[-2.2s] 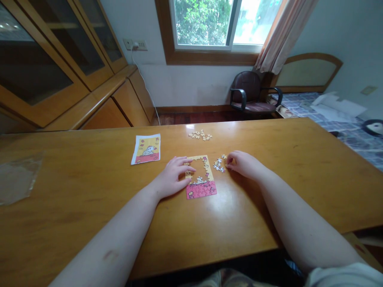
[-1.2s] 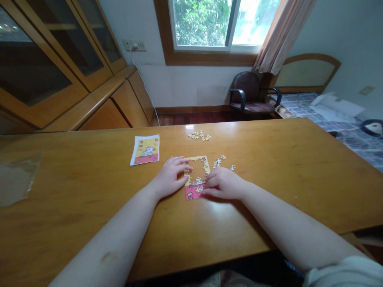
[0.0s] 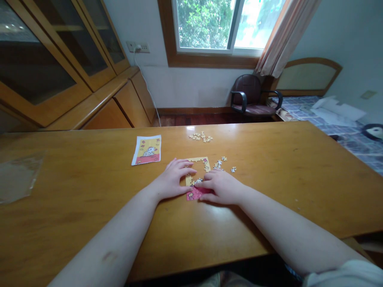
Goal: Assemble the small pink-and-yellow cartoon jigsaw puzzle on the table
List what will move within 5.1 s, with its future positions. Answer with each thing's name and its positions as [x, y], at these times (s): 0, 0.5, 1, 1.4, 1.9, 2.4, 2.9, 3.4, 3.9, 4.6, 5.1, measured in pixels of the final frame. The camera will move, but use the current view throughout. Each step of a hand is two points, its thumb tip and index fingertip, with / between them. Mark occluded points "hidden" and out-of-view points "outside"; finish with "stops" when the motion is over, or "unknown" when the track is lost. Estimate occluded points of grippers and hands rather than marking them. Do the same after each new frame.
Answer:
left hand: [193, 189]/[196, 175] [190, 184]/[194, 175] [190, 185]/[191, 185] [190, 185]/[190, 187] [191, 184]/[193, 185] [190, 181]/[195, 180] [191, 179]/[193, 177] stops
right hand: [200, 200]/[195, 188] [201, 197]/[198, 186] [200, 198]/[197, 186] [200, 198]/[197, 186] [200, 197]/[198, 186] [218, 167]/[215, 165] [227, 163]/[227, 166] [222, 169]/[224, 170] [218, 170]/[217, 172] [225, 165]/[222, 166] [223, 167]/[219, 170]

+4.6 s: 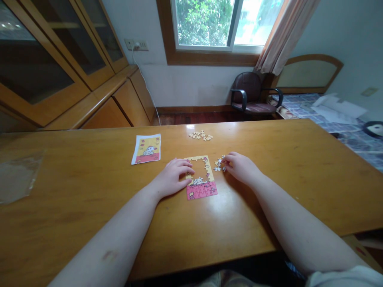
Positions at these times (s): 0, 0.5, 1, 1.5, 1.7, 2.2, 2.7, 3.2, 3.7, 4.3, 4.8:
white puzzle piece with black lines: [217, 163] [220, 164] [223, 167] [223, 169] [223, 168] [209, 174] [204, 179] stops
left hand: [191, 179]/[194, 175] [191, 179]/[194, 175] [191, 179]/[194, 175] [191, 179]/[194, 175] [191, 179]/[194, 175] [191, 178]/[194, 175] [192, 182]/[195, 176] [193, 184]/[197, 178] [193, 189]/[199, 180] stops
right hand: [225, 164]/[222, 165] [224, 166]/[220, 168] [224, 168]/[221, 167] [223, 170]/[223, 168] [223, 170]/[225, 168] [215, 175]/[209, 174] [208, 182]/[204, 180] [208, 182]/[204, 180] [208, 183]/[204, 182] stops

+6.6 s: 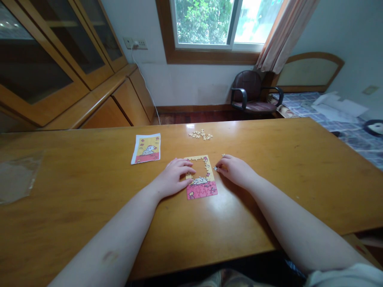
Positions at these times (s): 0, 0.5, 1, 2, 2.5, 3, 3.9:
white puzzle piece with black lines: [216, 169] [212, 171] [201, 180] stops
right hand: [218, 169]/[218, 169] [216, 172]/[215, 173] [205, 181]/[204, 181] [206, 187]/[202, 180] [205, 186]/[202, 179] [204, 187]/[202, 180] [223, 162]/[223, 164]

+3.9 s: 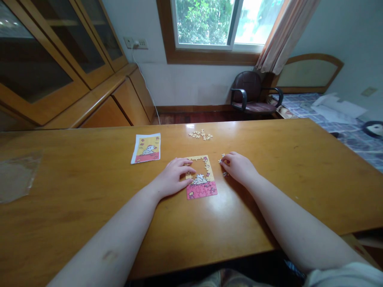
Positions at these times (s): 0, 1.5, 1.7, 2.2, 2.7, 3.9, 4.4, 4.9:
white and yellow puzzle piece: [222, 161] [207, 177] [206, 177] stops
mostly yellow puzzle piece: [224, 155] [224, 155] [224, 155] [224, 155] [224, 155] [224, 155] [216, 166] [207, 182]
right hand: [223, 162]/[223, 164] [211, 182]/[210, 183] [211, 182]/[207, 182] [209, 184]/[206, 180] [208, 184]/[204, 177] [224, 157]/[226, 157] [219, 166]/[218, 167] [210, 186]/[210, 188]

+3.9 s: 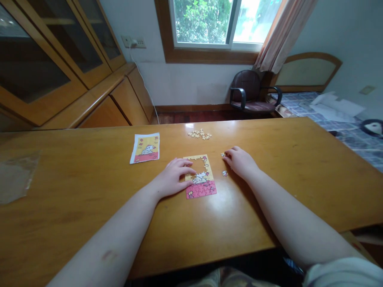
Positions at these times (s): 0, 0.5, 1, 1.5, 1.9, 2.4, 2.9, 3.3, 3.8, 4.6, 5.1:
mostly yellow puzzle piece: [223, 155] [215, 166] [207, 182] [201, 182] [197, 179] stops
right hand: [224, 157]/[225, 157] [219, 166]/[218, 166] [210, 185]/[209, 187] [207, 195]/[203, 188] [203, 199]/[197, 184] [201, 196]/[196, 181] [199, 200]/[195, 180] [200, 199]/[195, 180] [225, 169]/[222, 171] [224, 172]/[223, 173] [223, 173]/[221, 174]

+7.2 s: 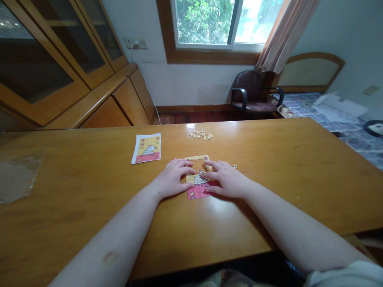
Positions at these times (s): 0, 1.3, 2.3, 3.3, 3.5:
white patterned puzzle piece: [235, 167] [235, 167] [225, 174] [221, 175] [219, 174]
right hand: [206, 192]/[201, 177] [234, 159]/[231, 161] [231, 175]/[227, 177] [226, 177]/[223, 178] [225, 177]/[222, 175]

